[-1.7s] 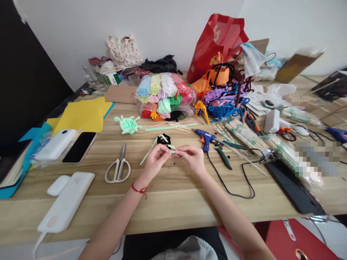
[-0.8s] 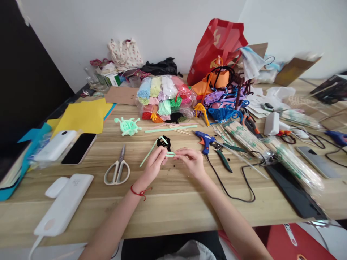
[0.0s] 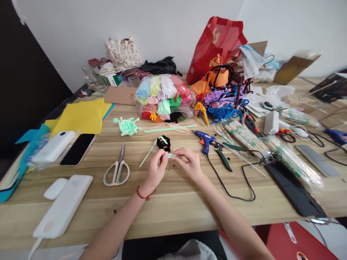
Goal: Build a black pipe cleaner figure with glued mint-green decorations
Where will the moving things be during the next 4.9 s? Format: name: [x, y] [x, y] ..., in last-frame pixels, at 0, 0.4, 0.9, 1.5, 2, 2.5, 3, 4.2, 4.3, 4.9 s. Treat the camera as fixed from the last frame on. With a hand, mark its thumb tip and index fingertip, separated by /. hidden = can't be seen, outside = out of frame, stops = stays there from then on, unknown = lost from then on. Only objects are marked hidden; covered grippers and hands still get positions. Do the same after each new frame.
short folded mint-green pipe cleaner: [171, 155] [171, 156] [172, 156] [175, 153] [173, 151] [179, 145] [174, 147] [171, 149] stops
black pipe cleaner figure: [163, 143] [163, 143] [163, 143] [163, 143] [163, 143] [169, 149] [173, 156] stops
left hand: [169, 154]/[165, 163] [168, 155]/[166, 163] [169, 155]/[167, 163] [174, 158]/[174, 164] [167, 152]/[164, 153] [170, 156]/[161, 136] [172, 163]/[170, 148] [167, 152]/[167, 147] [167, 153]/[169, 145] [167, 153]/[174, 148]
right hand: [172, 159]/[171, 156] [174, 158]/[173, 158] [175, 158]/[175, 158] [174, 154]/[175, 152] [177, 152]/[177, 151] [183, 146]/[183, 144] [177, 150]/[178, 150] [177, 154]/[174, 152] stops

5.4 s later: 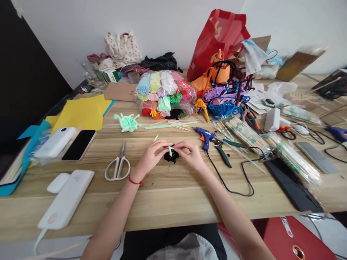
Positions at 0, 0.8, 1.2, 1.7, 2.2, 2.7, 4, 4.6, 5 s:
blue hot glue gun: [205, 135] [206, 135] [203, 123] [199, 135] [194, 142] [192, 141] [193, 141] [193, 144] [192, 147]
right hand: [175, 150]/[173, 149] [205, 139]/[210, 143] [204, 134]/[213, 133] [209, 130]/[206, 131] [192, 139]/[199, 135] [190, 139]/[199, 136] [190, 142]/[200, 135] [186, 148]/[200, 139] [184, 150]/[198, 142]

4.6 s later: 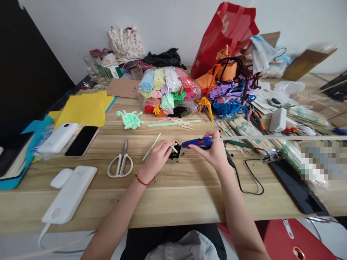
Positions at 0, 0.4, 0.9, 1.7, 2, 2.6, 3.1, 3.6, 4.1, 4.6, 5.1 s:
blue hot glue gun: [198, 143] [198, 145] [199, 145] [201, 135] [204, 138] [204, 138] [204, 138] [204, 138] [204, 138] [204, 138] [199, 137]
left hand: [171, 149]/[176, 146] [171, 149]/[176, 145] [171, 149]/[176, 145] [171, 146]/[172, 145] [170, 145]/[173, 141] [168, 146]/[171, 146] [169, 146]/[171, 147] [169, 146]/[172, 147] [169, 147]/[172, 147] [170, 150]/[169, 139] [171, 151]/[176, 139]
right hand: [191, 147]/[205, 138] [188, 149]/[203, 141] [190, 148]/[205, 140] [205, 144]/[196, 133] [188, 145]/[183, 137] [176, 149]/[177, 146] [176, 150]/[177, 146] [176, 150]/[177, 146] [175, 150]/[177, 146] [181, 145]/[179, 138] [205, 145]/[202, 133]

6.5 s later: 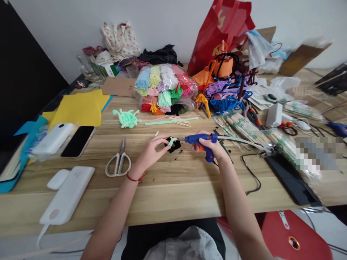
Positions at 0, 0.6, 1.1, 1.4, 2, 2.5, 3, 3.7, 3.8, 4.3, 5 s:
short folded mint-green pipe cleaner: [171, 143] [172, 143] [172, 143] [172, 143] [172, 142] [173, 142] [172, 141] [163, 136] [166, 136] [177, 147] [182, 139]
black pipe cleaner figure: [173, 145] [173, 145] [173, 144] [173, 145] [174, 144] [173, 143] [172, 142] [170, 141] [173, 142] [180, 152] [173, 148]
blue hot glue gun: [202, 140] [196, 144] [195, 145] [196, 144] [196, 145] [197, 145] [196, 147] [199, 137] [199, 138] [205, 138] [205, 138]
left hand: [170, 147]/[170, 146] [170, 147]/[171, 147] [170, 146]/[171, 147] [170, 146]/[171, 147] [171, 146]/[170, 147] [171, 146]/[170, 147] [170, 144]/[171, 145] [163, 138]/[163, 140] [166, 140]/[166, 142] [175, 150]/[175, 147] [177, 151]/[176, 138]
right hand: [199, 141]/[195, 141] [191, 146]/[184, 142] [191, 147]/[184, 143] [191, 147]/[184, 143] [190, 148]/[184, 143] [190, 150]/[183, 143] [189, 152]/[182, 146] [204, 147]/[197, 130] [204, 145]/[197, 132] [182, 146]/[179, 142] [182, 141]/[183, 140]

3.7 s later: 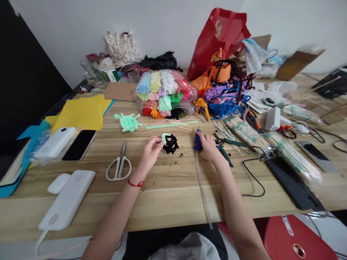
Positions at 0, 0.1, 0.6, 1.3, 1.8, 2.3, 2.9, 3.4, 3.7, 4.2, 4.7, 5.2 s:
short folded mint-green pipe cleaner: [164, 139] [167, 139] [178, 150] [183, 142] [178, 147] [180, 150] [180, 150] [179, 150] [180, 143] [177, 144] [169, 146] [170, 146]
black pipe cleaner figure: [171, 144] [173, 146] [181, 155] [174, 151] [172, 153] [172, 154] [172, 154] [171, 154] [171, 147] [173, 145] [170, 147] [171, 149]
left hand: [164, 142]/[163, 144] [167, 143]/[166, 145] [176, 153]/[175, 151] [177, 155]/[176, 142] [175, 158]/[176, 144] [173, 155]/[176, 145] [172, 155]/[175, 144] [173, 155]/[175, 144] [172, 153]/[172, 143] [173, 153]/[170, 140] [171, 152]/[164, 138] [149, 141]/[150, 141]
right hand: [204, 150]/[197, 134] [204, 148]/[197, 136] [182, 150]/[179, 145] [182, 144]/[183, 144] [183, 150]/[179, 148] [183, 153]/[181, 151] [182, 153]/[180, 152] [182, 154]/[179, 152] [183, 150]/[183, 132] [178, 154]/[178, 135] [184, 142]/[184, 143] [183, 143]/[182, 143]

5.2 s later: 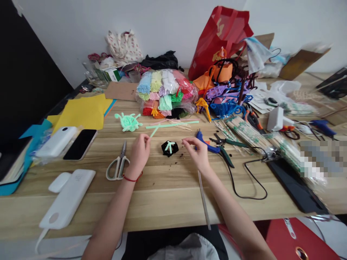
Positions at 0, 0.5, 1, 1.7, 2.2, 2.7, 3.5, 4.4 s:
long mint-green pipe cleaner: [151, 135] [185, 150] [182, 156] [174, 147] [172, 147] [172, 147] [172, 150] [179, 155]
left hand: [149, 141]/[150, 141] [182, 177]/[182, 151] [174, 160]/[173, 159] [166, 146]/[169, 144] [165, 146]/[168, 145] [164, 145]/[166, 152] [166, 150]/[162, 159] [172, 156]/[166, 165]
right hand: [184, 143]/[183, 144] [186, 143]/[181, 144] [182, 148]/[176, 152] [178, 153]/[175, 142] [181, 153]/[178, 148] [179, 153]/[177, 148] [179, 154]/[178, 150] [175, 159]/[174, 158]

